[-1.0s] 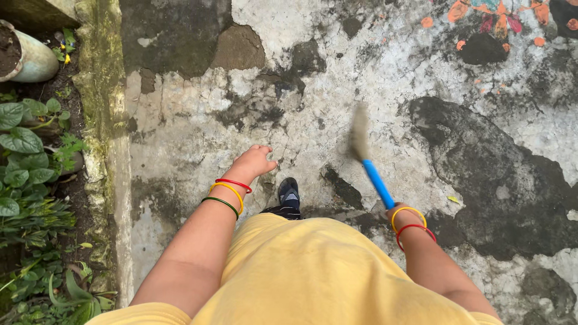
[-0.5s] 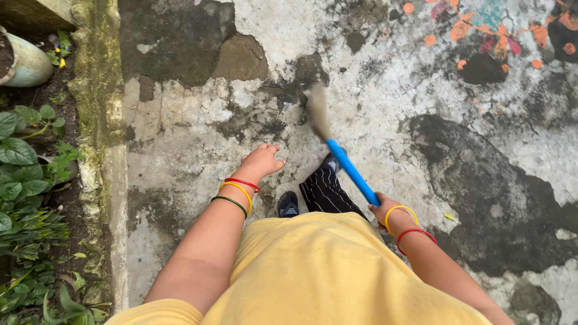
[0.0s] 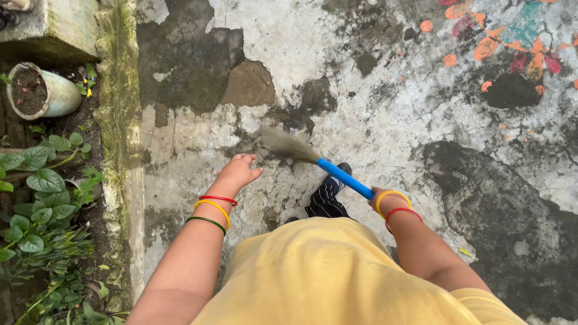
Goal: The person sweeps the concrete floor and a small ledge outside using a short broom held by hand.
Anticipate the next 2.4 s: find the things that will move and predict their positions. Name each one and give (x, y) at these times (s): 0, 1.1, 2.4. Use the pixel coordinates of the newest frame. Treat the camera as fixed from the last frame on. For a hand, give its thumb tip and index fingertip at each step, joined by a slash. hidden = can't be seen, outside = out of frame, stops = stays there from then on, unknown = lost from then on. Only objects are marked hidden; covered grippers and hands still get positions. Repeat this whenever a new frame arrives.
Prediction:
short grass broom with blue handle: (323, 164) (346, 67) outside
left hand: (260, 172)/(253, 156) (288, 25)/(284, 16) outside
right hand: (372, 202)/(373, 198) (380, 106)/(384, 108) (429, 12)/(437, 23)

